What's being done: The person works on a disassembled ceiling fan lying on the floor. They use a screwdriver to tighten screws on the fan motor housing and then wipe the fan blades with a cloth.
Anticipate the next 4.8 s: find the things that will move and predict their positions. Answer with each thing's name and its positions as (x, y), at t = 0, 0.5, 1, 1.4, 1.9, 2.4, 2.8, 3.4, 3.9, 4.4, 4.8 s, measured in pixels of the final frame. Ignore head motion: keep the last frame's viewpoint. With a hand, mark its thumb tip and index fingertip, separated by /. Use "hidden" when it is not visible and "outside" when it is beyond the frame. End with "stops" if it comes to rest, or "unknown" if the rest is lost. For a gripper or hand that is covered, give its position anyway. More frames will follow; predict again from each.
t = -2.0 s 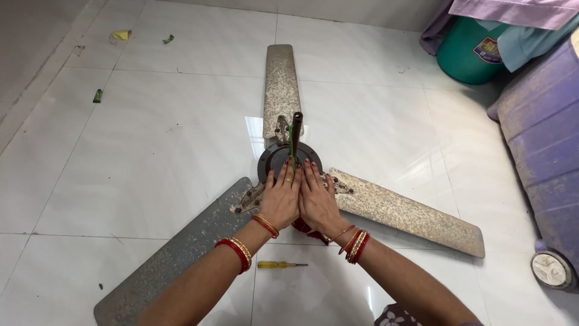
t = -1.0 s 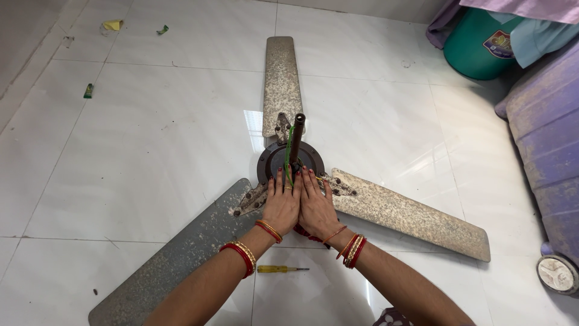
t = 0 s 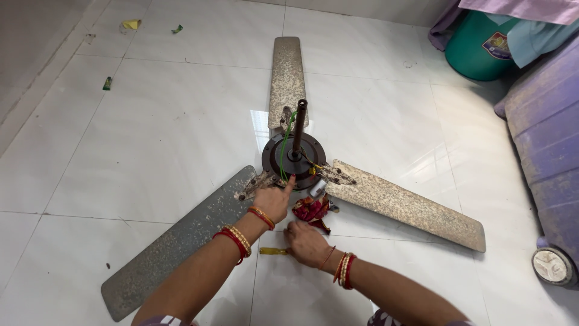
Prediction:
yellow-handled screwdriver: (281, 251) (300, 229) (319, 207) (330, 159) (327, 158) (327, 159) (325, 157) (323, 156) (321, 160) (322, 149) (321, 151)
left hand: (280, 207)/(289, 177) (318, 186)/(326, 176) (297, 182)/(297, 185) (305, 171)/(307, 165) (319, 157)/(321, 147) (325, 159)/(333, 148) (324, 158)/(323, 152) (322, 155)/(322, 150) (320, 157)/(318, 152) (324, 157)/(321, 138) (316, 159)/(313, 141)
right hand: (289, 253)/(287, 233) (289, 253)/(278, 244) (326, 213)/(324, 212) (326, 166)/(329, 161) (324, 167)/(327, 162) (322, 170)/(325, 163) (324, 163)/(324, 154) (322, 160)/(320, 145) (322, 160)/(318, 143) (330, 154)/(320, 142) (315, 158)/(311, 144)

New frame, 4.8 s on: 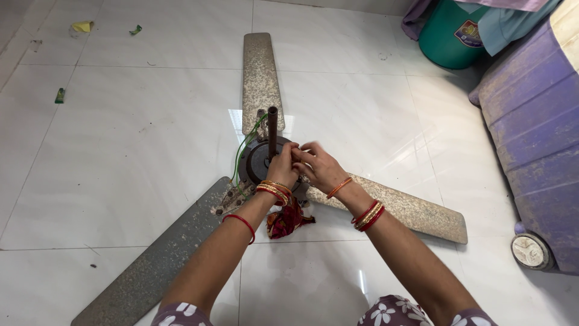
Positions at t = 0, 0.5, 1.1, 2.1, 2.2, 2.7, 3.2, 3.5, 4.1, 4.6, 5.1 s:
yellow-handled screwdriver: (303, 160) (302, 164) (300, 169) (301, 166) (301, 166) (304, 161) (305, 159) (313, 163) (327, 205) (319, 158) (315, 158)
left hand: (299, 165)/(295, 146) (300, 169)/(299, 157) (299, 170)/(301, 167) (298, 176)/(300, 164) (299, 178)/(300, 164) (300, 180)/(301, 164) (303, 173)/(300, 170) (302, 192)/(302, 189) (302, 232)/(307, 229) (303, 169)/(307, 160) (305, 168)/(308, 156)
right hand: (298, 166)/(293, 152) (301, 167)/(298, 159) (303, 162)/(287, 151) (298, 167)/(295, 151) (299, 162)/(292, 151) (306, 157)/(298, 137) (309, 158)/(302, 139) (315, 157)/(314, 140) (325, 192)/(324, 177) (322, 151)/(328, 144) (317, 153)/(321, 146)

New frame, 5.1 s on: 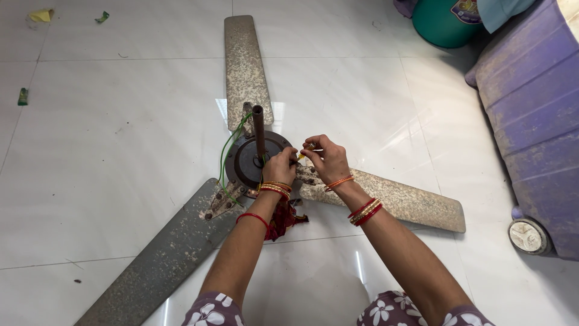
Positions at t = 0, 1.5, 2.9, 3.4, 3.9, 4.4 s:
yellow-handled screwdriver: (302, 156) (294, 154) (291, 157) (291, 154) (288, 157) (293, 162)
left hand: (293, 165)/(295, 152) (294, 154)/(296, 128) (297, 158)/(296, 134) stops
right hand: (305, 150)/(309, 142) (296, 156)/(290, 146) (293, 155)/(285, 150) (296, 158)/(291, 149) (293, 161)/(282, 144) (297, 159)/(293, 153)

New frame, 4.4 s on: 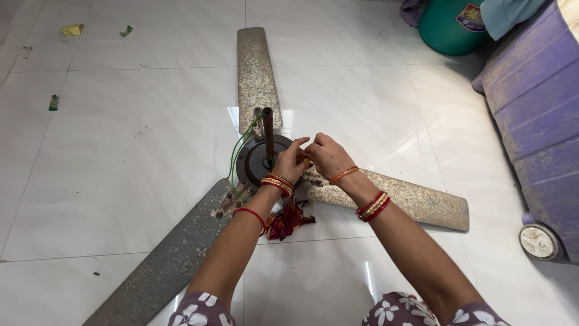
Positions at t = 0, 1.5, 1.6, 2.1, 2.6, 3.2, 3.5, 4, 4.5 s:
yellow-handled screwdriver: (306, 161) (298, 165) (297, 165) (295, 164) (293, 165) (293, 192) (300, 187) (331, 189) (335, 177)
speckled fan blade with green logo: (393, 197) (393, 197) (393, 197) (393, 197) (393, 197) (393, 197) (393, 197) (403, 194) (375, 142)
left hand: (307, 164)/(308, 139) (297, 179)/(295, 167) (297, 178)/(295, 166) (295, 178)/(296, 167) (295, 178)/(295, 169) (286, 204)/(292, 198) (294, 198)/(295, 191) (321, 201)/(322, 181) (341, 185)/(342, 189)
right hand: (309, 159)/(306, 152) (307, 166)/(306, 165) (307, 166)/(304, 164) (307, 172)/(303, 166) (309, 161)/(299, 156) (295, 231)/(293, 225) (317, 213)/(312, 212) (349, 187)/(349, 188) (361, 168)/(367, 165)

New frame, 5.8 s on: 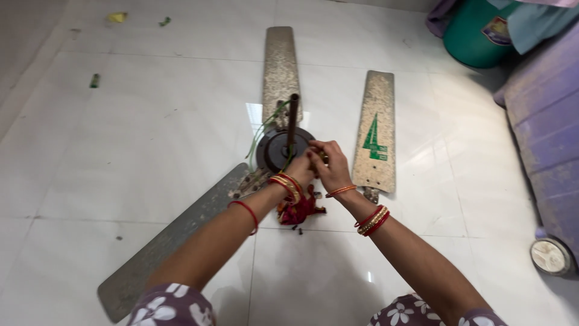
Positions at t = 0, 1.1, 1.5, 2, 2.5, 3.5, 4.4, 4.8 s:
yellow-handled screwdriver: (320, 158) (262, 171) (260, 170) (260, 171) (260, 170) (260, 169) (259, 161) (252, 165)
left hand: (315, 167)/(319, 153) (260, 174)/(262, 169) (259, 174)/(263, 168) (260, 173)/(263, 166) (268, 170)/(262, 142) (267, 171)/(265, 153) (262, 171)/(260, 162) (255, 171)/(252, 164)
right hand: (312, 154)/(312, 146) (261, 165)/(257, 155) (262, 167)/(258, 158) (260, 166)/(255, 156) (261, 171)/(252, 161) (264, 165)/(260, 160) (261, 165)/(255, 150) (270, 176)/(265, 172)

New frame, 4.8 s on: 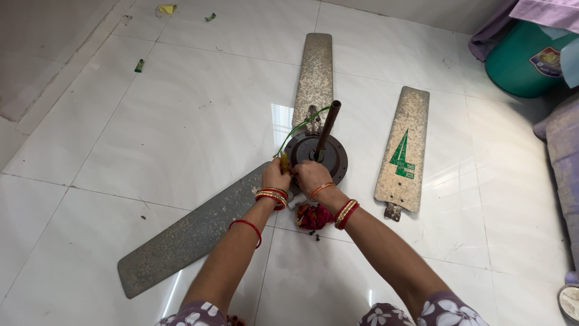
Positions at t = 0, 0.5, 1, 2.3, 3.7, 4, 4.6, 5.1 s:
yellow-handled screwdriver: (284, 165) (281, 161) (280, 161) (278, 161) (278, 161) (277, 159) (291, 151) (289, 150)
left hand: (286, 171)/(284, 164) (285, 170)/(281, 164) (284, 171)/(279, 165) (283, 171)/(281, 164) (283, 171)/(281, 166) (281, 171)/(282, 163) (285, 163)/(290, 150) (288, 159)/(291, 152)
right hand: (301, 178)/(296, 173) (304, 182)/(294, 175) (302, 181)/(292, 174) (300, 179)/(297, 174) (298, 176)/(291, 173) (296, 210)/(290, 210) (290, 154)/(294, 135) (291, 154)/(289, 139)

